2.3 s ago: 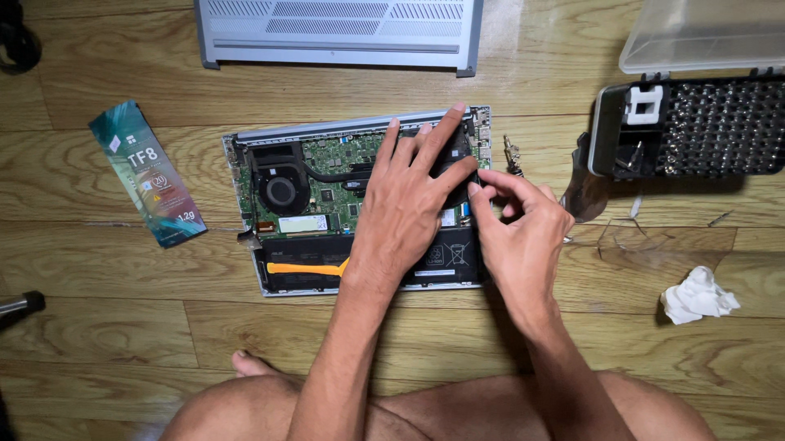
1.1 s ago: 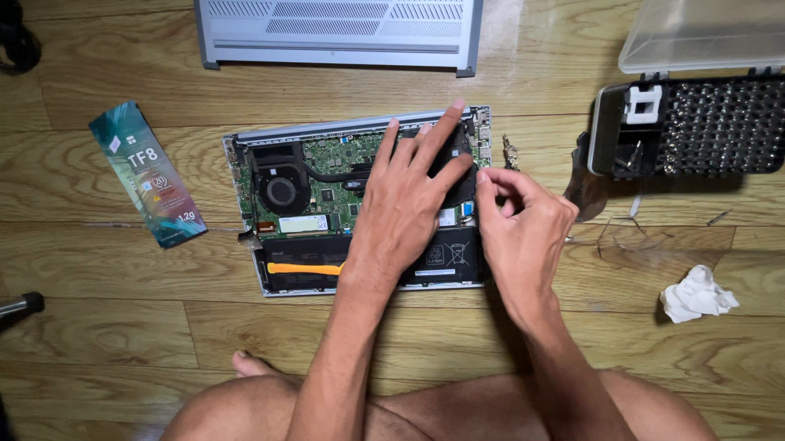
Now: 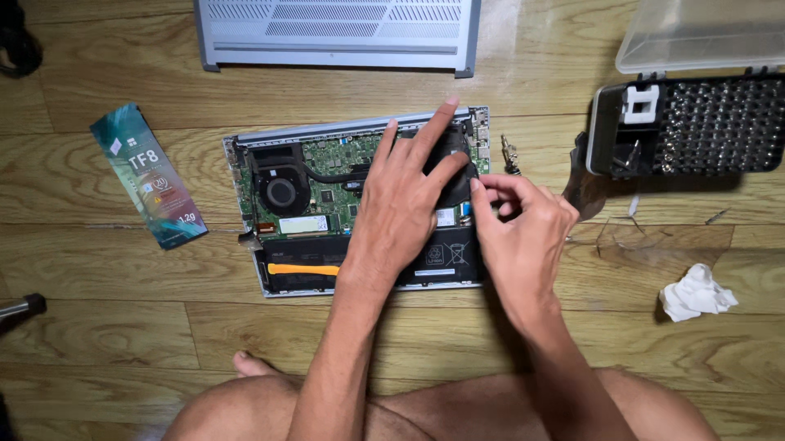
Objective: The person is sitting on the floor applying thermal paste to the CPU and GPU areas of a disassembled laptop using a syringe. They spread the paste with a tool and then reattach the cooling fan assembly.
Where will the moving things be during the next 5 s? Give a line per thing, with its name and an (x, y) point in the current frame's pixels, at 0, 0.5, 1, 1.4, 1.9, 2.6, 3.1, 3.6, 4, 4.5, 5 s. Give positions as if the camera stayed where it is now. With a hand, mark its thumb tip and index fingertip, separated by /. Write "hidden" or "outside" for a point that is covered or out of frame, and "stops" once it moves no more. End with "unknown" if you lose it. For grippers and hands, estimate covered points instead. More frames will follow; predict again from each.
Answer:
left hand: (434, 181)/(460, 160) (434, 189)/(459, 162) (435, 185)/(462, 165) (438, 199)/(464, 164) (446, 190)/(471, 160) (444, 195)/(473, 160) (447, 191)/(472, 160) (455, 181)/(471, 155) (438, 183)/(463, 145) (438, 189)/(464, 146) (433, 201)/(467, 154)

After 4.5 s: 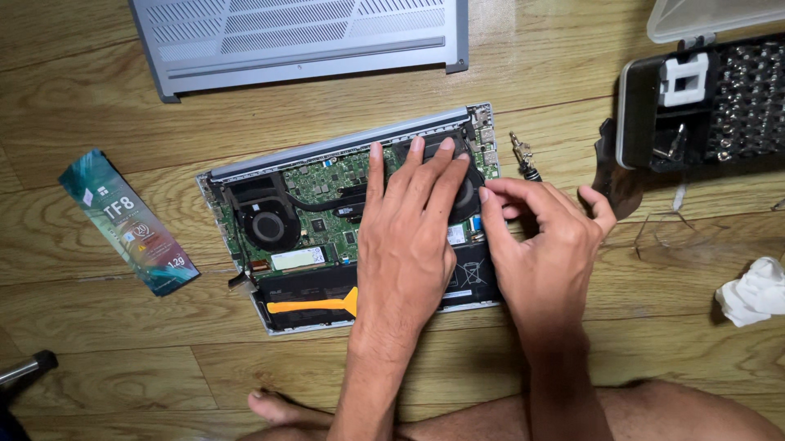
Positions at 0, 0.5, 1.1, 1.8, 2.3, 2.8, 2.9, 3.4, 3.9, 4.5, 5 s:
left hand: (439, 211)/(464, 159) (435, 221)/(469, 167) (446, 204)/(471, 167) (432, 216)/(465, 165) (433, 212)/(464, 171) (437, 215)/(465, 162) (432, 206)/(463, 171) (440, 204)/(467, 175) (457, 202)/(475, 170) (459, 193)/(470, 168) (429, 217)/(470, 158)
right hand: (485, 194)/(483, 193) (481, 199)/(486, 192) (484, 202)/(488, 182) (482, 198)/(483, 190) (483, 198)/(481, 189) (489, 194)/(482, 188) (491, 191)/(487, 188) (490, 178)/(487, 186) (488, 180)/(487, 189) (488, 182)/(487, 188) (485, 197)/(489, 198)

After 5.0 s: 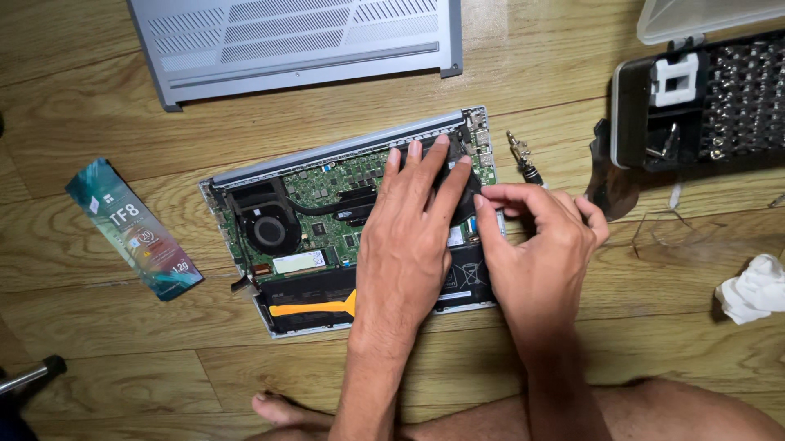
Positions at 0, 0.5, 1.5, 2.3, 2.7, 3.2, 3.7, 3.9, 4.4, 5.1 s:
thin black laptop cable: (478, 192) (477, 187) (478, 186) (478, 184) (479, 187) (480, 182) stops
precision screwdriver: (531, 175) (531, 175) (531, 175) (531, 175) (531, 175) (531, 175) (531, 175) (531, 175) (551, 208) (558, 210)
left hand: (426, 220)/(464, 161) (427, 222)/(463, 165) (425, 230)/(460, 164) (431, 231)/(465, 170) (435, 209)/(467, 171) (440, 207)/(468, 170) (451, 203)/(469, 173) stops
right hand: (481, 199)/(484, 200) (481, 191)/(489, 181) (488, 185)/(504, 176) (486, 187)/(494, 172) (485, 192)/(499, 174) (485, 185)/(497, 170) (485, 186)/(492, 173) (483, 182)/(499, 172) (488, 187)/(491, 177) (492, 187)/(496, 180)

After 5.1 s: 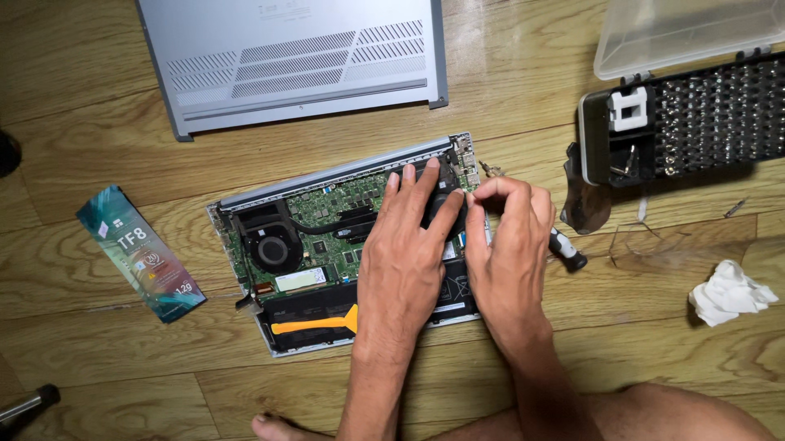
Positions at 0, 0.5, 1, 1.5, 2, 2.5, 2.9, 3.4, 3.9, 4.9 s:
precision screwdriver: (537, 222) (537, 222) (528, 221) (519, 215) (519, 215) (519, 215) (519, 215) (519, 215) (517, 221) (512, 222)
left hand: (444, 217)/(459, 191) (438, 220)/(459, 192) (446, 217)/(459, 192) (439, 219)/(458, 192) (436, 220)/(459, 189) (433, 224)/(456, 190) (432, 228)/(456, 190) (424, 241)/(455, 191) (432, 219)/(455, 190) (431, 231)/(458, 193)
right hand: (479, 203)/(483, 197) (478, 203)/(489, 192) (478, 203)/(483, 198) (476, 204)/(492, 203) (478, 196)/(493, 200) (476, 195)/(490, 196) (478, 194)/(494, 198) (481, 195)/(499, 203) (480, 197)/(501, 202) (474, 210)/(489, 200)

